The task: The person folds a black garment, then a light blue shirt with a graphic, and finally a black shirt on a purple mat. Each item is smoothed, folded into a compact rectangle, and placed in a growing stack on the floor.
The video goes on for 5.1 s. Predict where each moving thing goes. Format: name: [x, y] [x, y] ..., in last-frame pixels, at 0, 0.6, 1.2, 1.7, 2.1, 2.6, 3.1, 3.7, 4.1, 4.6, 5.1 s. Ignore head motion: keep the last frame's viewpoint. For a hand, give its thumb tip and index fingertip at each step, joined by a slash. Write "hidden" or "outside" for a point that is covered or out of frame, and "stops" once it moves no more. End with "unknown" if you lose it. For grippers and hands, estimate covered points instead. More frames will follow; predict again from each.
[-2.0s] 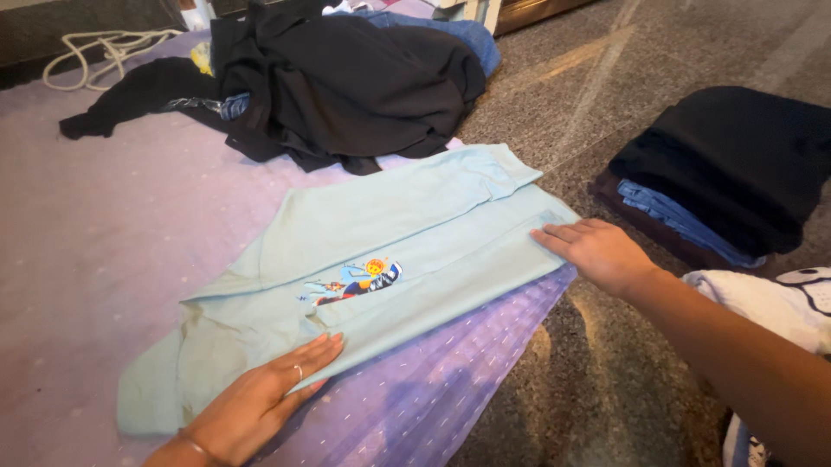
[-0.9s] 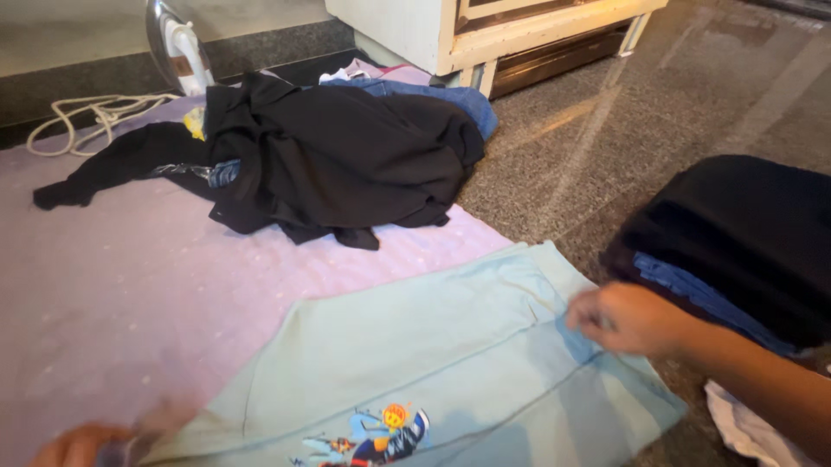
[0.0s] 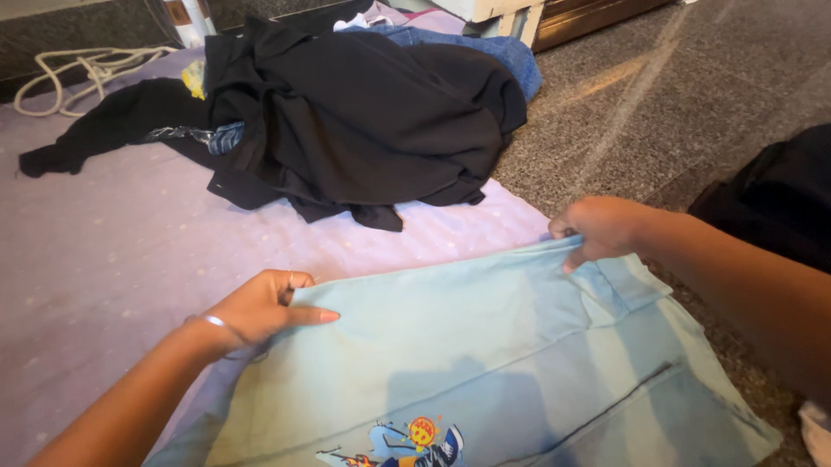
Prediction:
light blue shirt with graphic: [461, 370] [501, 420] [496, 426] [491, 428] [557, 423] [572, 415] [574, 412] [509, 433] [469, 440] [452, 435] [450, 444]
left hand: [334, 322]/[330, 319] [312, 466]/[343, 435] outside/[339, 445] outside/[384, 411] [396, 416]/[402, 386] [630, 340]/[605, 309] [667, 327]/[674, 295] [606, 338]/[652, 314] [437, 409]/[483, 407] [384, 450]/[418, 458] [366, 450]/[391, 447]
right hand: [568, 272]/[567, 250] [684, 371]/[647, 339] [638, 390]/[623, 330] [554, 371]/[563, 310] [667, 326]/[674, 288] [693, 359]/[700, 348] [708, 416]/[699, 379] outside/[691, 439] outside outside outside

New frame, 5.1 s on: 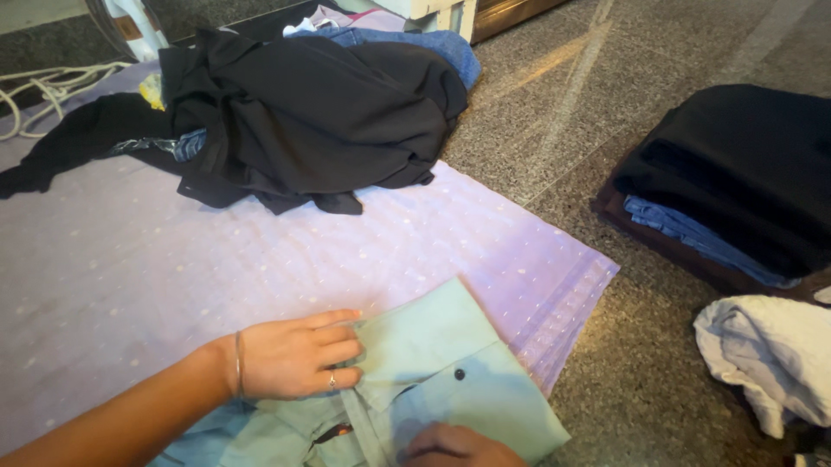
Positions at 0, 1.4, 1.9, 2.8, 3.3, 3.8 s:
light blue shirt with graphic: [409, 383] [447, 327] [383, 370] [386, 398] [389, 377] [386, 411]
left hand: [328, 382]/[347, 376] [477, 227]/[489, 199] [328, 336]/[353, 313] [253, 436]/[297, 397] [379, 435]/[394, 359] [354, 347]/[333, 320]
right hand: outside [558, 268]/[572, 262] [460, 430]/[446, 398] outside/[378, 452] outside/[395, 385] [477, 379]/[479, 357]

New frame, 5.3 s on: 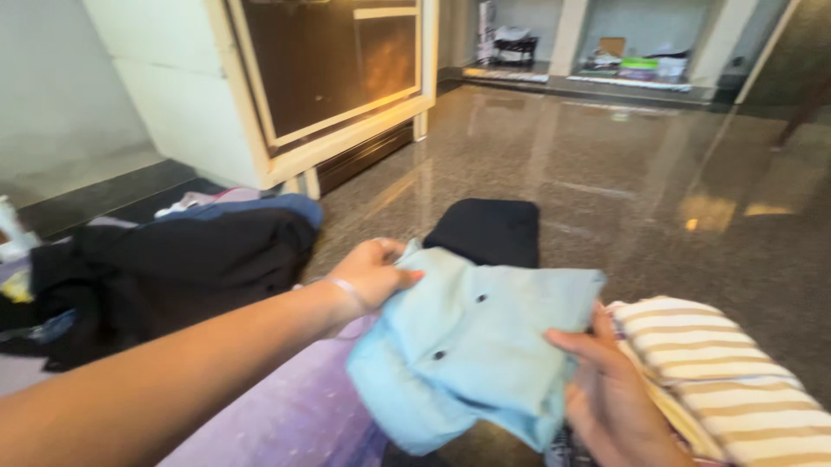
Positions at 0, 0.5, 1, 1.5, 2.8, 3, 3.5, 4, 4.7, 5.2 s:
light blue shirt with graphic: [474, 340] [748, 399] [749, 384] [736, 390] hidden hidden hidden hidden hidden hidden
black trousers: [169, 279] [169, 279] [169, 279] [169, 279] [169, 279] [175, 271] [187, 281] [164, 278] [184, 379] [239, 285]
left hand: [423, 274]/[424, 261] [702, 319]/[713, 284] [743, 424]/[726, 373] [734, 434]/[721, 383] [110, 316]/[98, 297] [105, 328]/[103, 298] [115, 336]/[124, 302] [119, 305]/[125, 293] [198, 255]/[197, 264] [140, 347]/[106, 250]
right hand: [554, 334]/[567, 282] outside/[804, 442] [743, 413]/[766, 371] [737, 417]/[754, 376] [222, 275]/[228, 265] [219, 283]/[223, 274] [199, 297]/[201, 296] [205, 298]/[209, 296] [188, 295]/[183, 254] [196, 179]/[184, 189]

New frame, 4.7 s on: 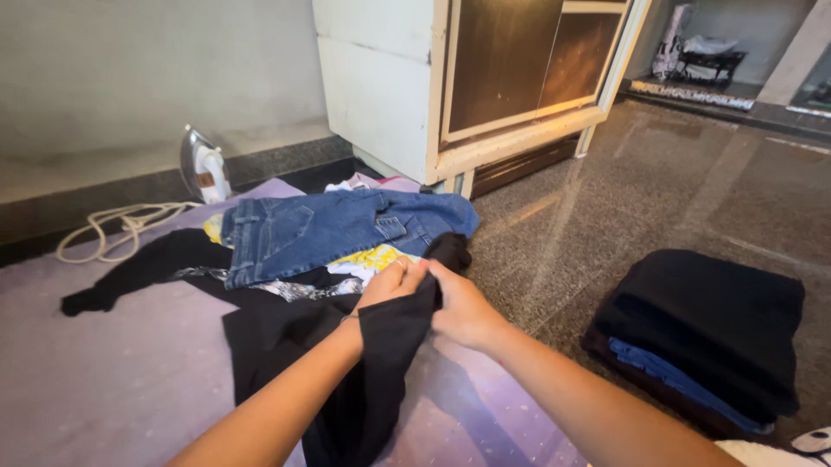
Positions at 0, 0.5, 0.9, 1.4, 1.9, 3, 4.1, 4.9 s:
black trousers: [351, 370] [423, 286] [462, 229] [609, 146] [522, 291] [523, 286] [497, 298] [510, 319]
left hand: [427, 265]/[415, 271] [398, 389]/[362, 252] [450, 261]/[417, 204] [586, 41]/[549, 34] [587, 187]/[557, 200] [603, 250]/[547, 185] [487, 116]/[447, 83] [494, 92]/[474, 92]
right hand: [417, 314]/[414, 262] [480, 186]/[461, 195] [629, 9]/[592, 12] outside [668, 277]/[598, 251] [610, 61]/[601, 75] [619, 203]/[606, 220] [646, 320]/[613, 266]

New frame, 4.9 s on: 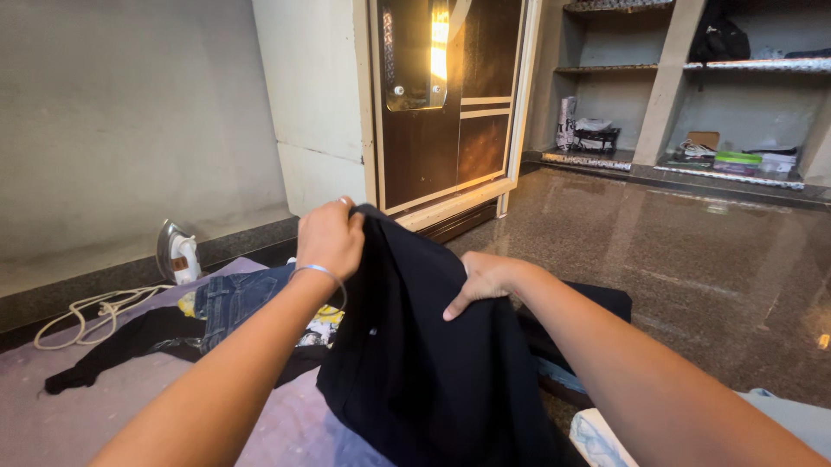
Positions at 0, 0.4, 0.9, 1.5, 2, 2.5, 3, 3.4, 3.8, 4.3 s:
black trousers: [428, 357] [382, 325] [352, 365] [325, 421] [343, 423] [355, 331] [317, 325] [322, 445] [318, 453] [310, 461]
left hand: [354, 211]/[348, 210] [265, 191]/[257, 179] [224, 253]/[222, 245] [225, 371]/[224, 366] [223, 422]/[223, 412] [196, 293]/[199, 272] [86, 346]/[115, 316] outside outside [224, 466]/[228, 443]
right hand: [448, 315]/[444, 292] [464, 259]/[463, 267] [460, 380]/[457, 359] [463, 440]/[459, 418] [485, 437]/[481, 428] [464, 279]/[464, 262] [460, 352]/[432, 334] outside outside outside

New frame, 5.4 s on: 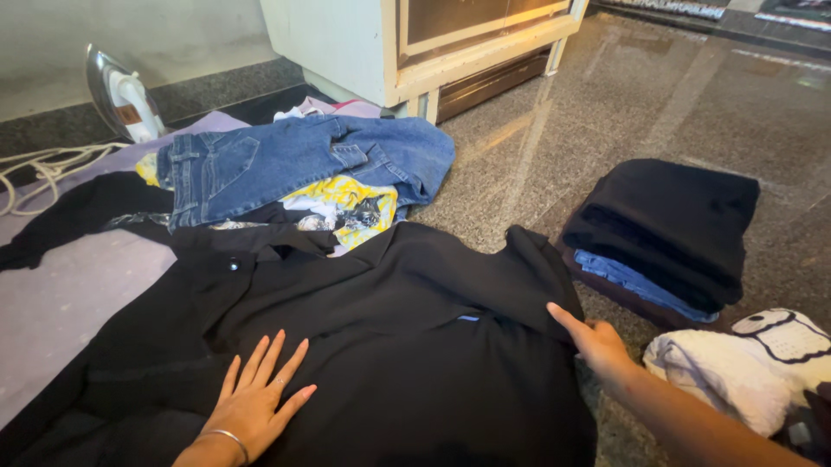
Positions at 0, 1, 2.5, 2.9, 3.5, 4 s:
black trousers: [364, 357] [315, 342] [343, 343] [342, 344] [376, 358] [343, 387]
left hand: [308, 392]/[303, 342] [308, 392]/[308, 340] [341, 400]/[365, 354] [339, 401]/[363, 352] [285, 391]/[286, 352] [58, 426]/outside
right hand: [553, 313]/[575, 339] [504, 298]/[517, 295] [500, 384]/[504, 368] [433, 458]/[439, 411] [691, 326]/[689, 292] outside/[421, 435]

